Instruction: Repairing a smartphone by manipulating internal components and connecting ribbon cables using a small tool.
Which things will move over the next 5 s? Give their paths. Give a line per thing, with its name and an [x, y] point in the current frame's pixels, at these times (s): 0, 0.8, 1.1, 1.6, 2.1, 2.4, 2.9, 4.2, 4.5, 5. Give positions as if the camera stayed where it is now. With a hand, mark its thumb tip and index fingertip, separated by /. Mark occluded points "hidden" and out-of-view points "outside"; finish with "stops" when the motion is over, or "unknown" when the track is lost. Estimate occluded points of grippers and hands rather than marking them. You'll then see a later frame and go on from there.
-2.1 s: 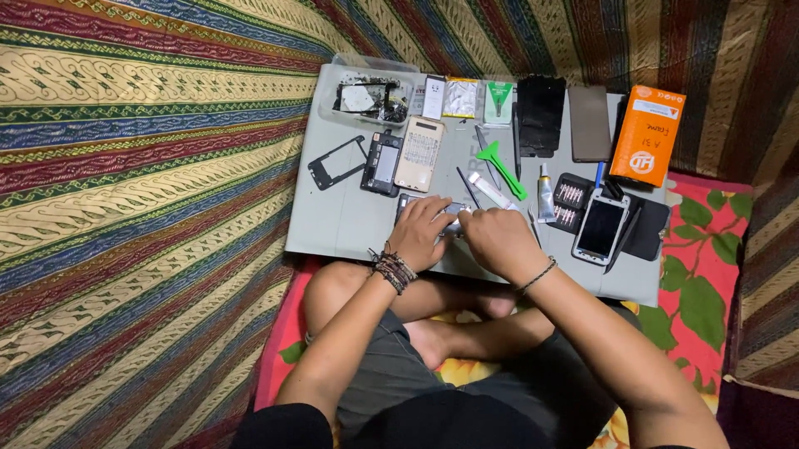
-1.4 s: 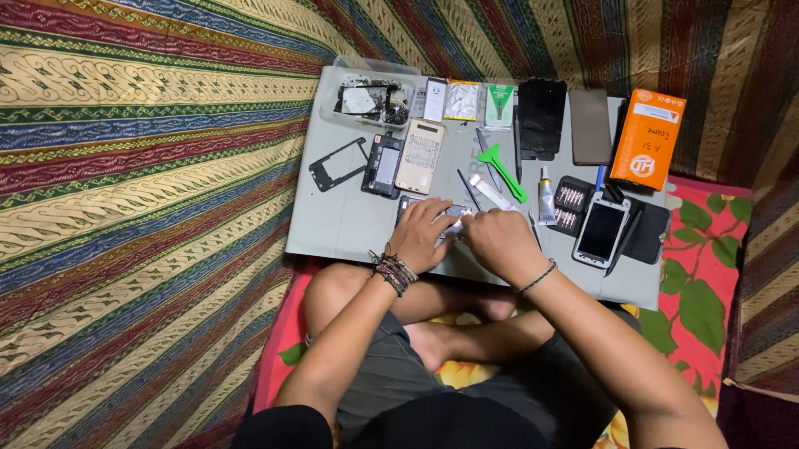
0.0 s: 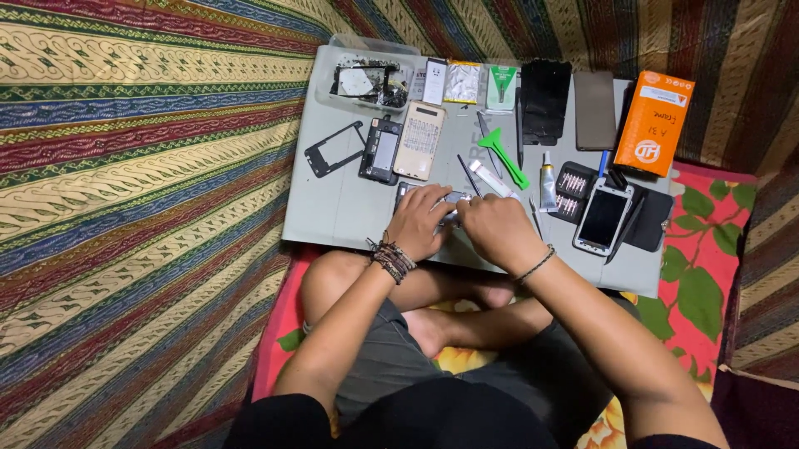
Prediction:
rose-gold precision screwdriver: [459, 207] [499, 205] [494, 197] [481, 197] stops
left hand: [446, 223]/[453, 205] [454, 220]/[454, 202] [442, 208]/[439, 194] [385, 177]/[383, 173] [414, 170]/[410, 168] [415, 169]/[408, 167] [418, 171]/[407, 161] [422, 160]/[415, 159] stops
right hand: [477, 217]/[472, 211] [492, 208]/[495, 202] [494, 197]/[495, 192] [481, 198]/[484, 190] stops

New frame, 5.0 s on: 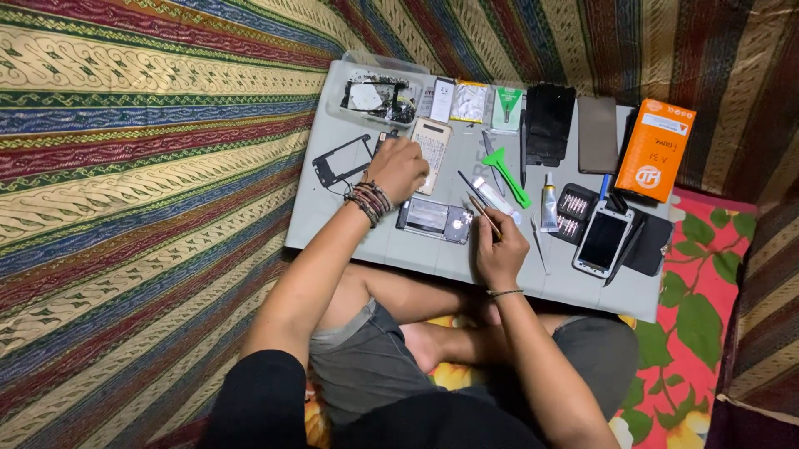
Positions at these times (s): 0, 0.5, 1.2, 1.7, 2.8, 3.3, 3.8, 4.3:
left hand: [425, 177]/[423, 173] [428, 185]/[423, 179] [427, 187]/[423, 178] [425, 190]/[421, 172] [428, 191]/[422, 176] [430, 185]/[424, 177] [435, 167]/[428, 166] [402, 143]/[407, 156]

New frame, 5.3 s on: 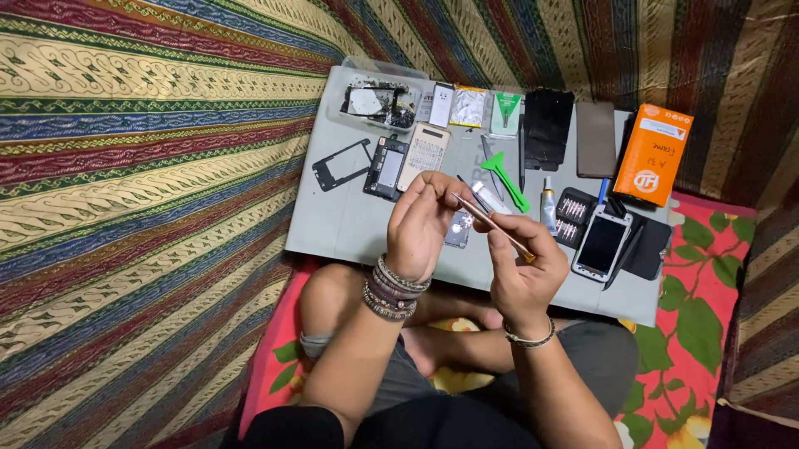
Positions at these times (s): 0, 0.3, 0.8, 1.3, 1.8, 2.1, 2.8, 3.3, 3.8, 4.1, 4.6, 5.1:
rose-gold precision screwdriver: [494, 228] [507, 225] [508, 233] [501, 242] [507, 245] [514, 242] [515, 242] [518, 245] [511, 235] [514, 233] [509, 239] [508, 242]
left hand: [428, 186]/[440, 191] [432, 186]/[441, 207] [436, 187]/[449, 191] [447, 199]/[465, 215] [454, 207]/[462, 220] [462, 212]/[461, 222] [455, 212]/[465, 229] [459, 213]/[464, 230] [465, 209]/[464, 224] [457, 199]/[465, 214] [448, 194]/[465, 206] [455, 205]/[471, 218]
right hand: [491, 228]/[496, 220] [504, 227]/[506, 215] [504, 233]/[508, 225] [499, 245]/[504, 238] [508, 246]/[509, 244] [513, 237]/[508, 236] [514, 235]/[509, 236] [517, 239]/[512, 240] [504, 237]/[506, 232] [502, 231]/[508, 226] [502, 238]/[514, 234] [503, 239]/[514, 239]

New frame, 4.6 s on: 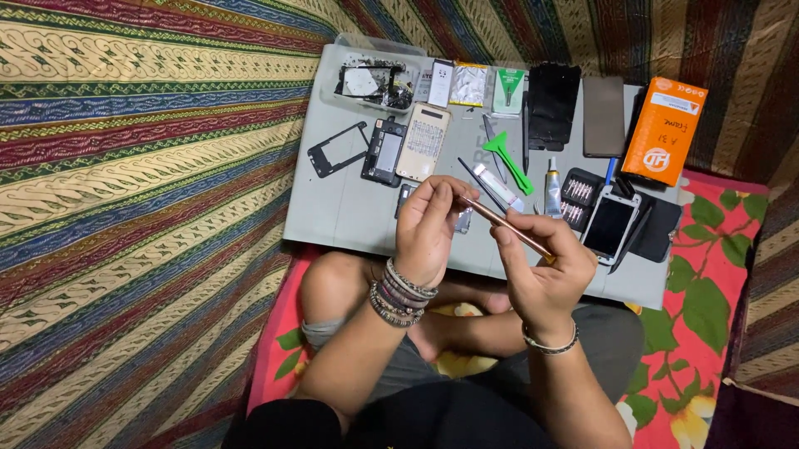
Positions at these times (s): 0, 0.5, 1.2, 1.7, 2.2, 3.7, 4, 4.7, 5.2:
left hand: [445, 182]/[463, 194] [451, 192]/[469, 206] [450, 197]/[464, 207] [454, 198]/[463, 207] [452, 193]/[467, 201] [465, 201]/[475, 201] [464, 208]/[473, 207] [458, 205]/[467, 203] [457, 208]/[464, 206]

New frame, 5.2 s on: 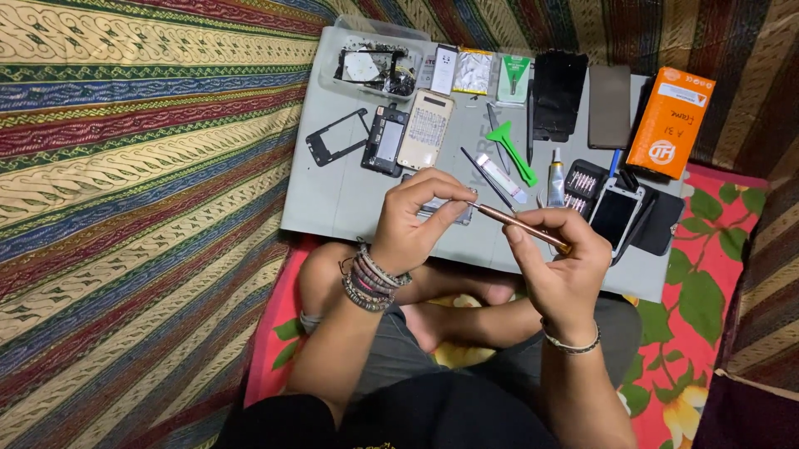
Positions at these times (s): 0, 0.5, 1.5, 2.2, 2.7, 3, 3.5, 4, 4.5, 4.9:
rose-gold precision screwdriver: [521, 226] [517, 231] [520, 231] [523, 229] [523, 228] [519, 228] [517, 230] [516, 231] [518, 227] [512, 209]
left hand: [467, 202]/[474, 200] [462, 210]/[469, 212] [467, 213]/[468, 215] [467, 216]/[468, 209] [465, 213]/[466, 208] [462, 212]/[464, 213] [463, 214]/[463, 218] [461, 217]/[460, 217] [463, 217]/[462, 193] [445, 197]/[442, 178]
right hand: [513, 226]/[524, 223] [511, 231]/[515, 234] [510, 227]/[511, 235] [513, 225]/[515, 232] [512, 225]/[515, 231] [510, 225]/[513, 233] [507, 232]/[514, 231] [506, 233]/[512, 232] [507, 229]/[514, 227] [502, 212]/[513, 206]

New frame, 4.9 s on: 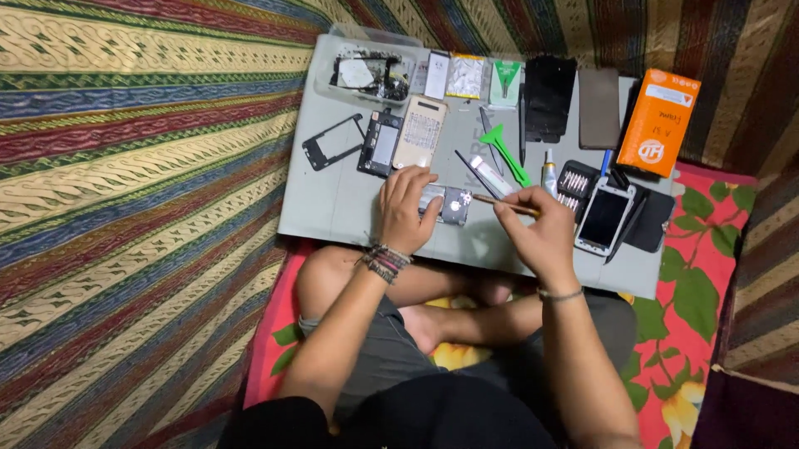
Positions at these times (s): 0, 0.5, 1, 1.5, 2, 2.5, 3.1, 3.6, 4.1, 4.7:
rose-gold precision screwdriver: [507, 206] [492, 185] [478, 181] [473, 182] hidden hidden hidden hidden hidden hidden
left hand: [441, 195]/[437, 176] [451, 213]/[447, 189] [452, 214]/[446, 195] [450, 217]/[447, 197] [442, 222]/[442, 199] [449, 220]/[447, 196] stops
right hand: [497, 208]/[508, 202] [486, 188]/[493, 185] [470, 184]/[479, 182] [469, 186]/[478, 183] [459, 175]/[465, 174] [458, 174]/[462, 168] [458, 178]/[463, 167] [459, 167]/[463, 164] [459, 176]/[460, 163] [460, 168]/[460, 165]

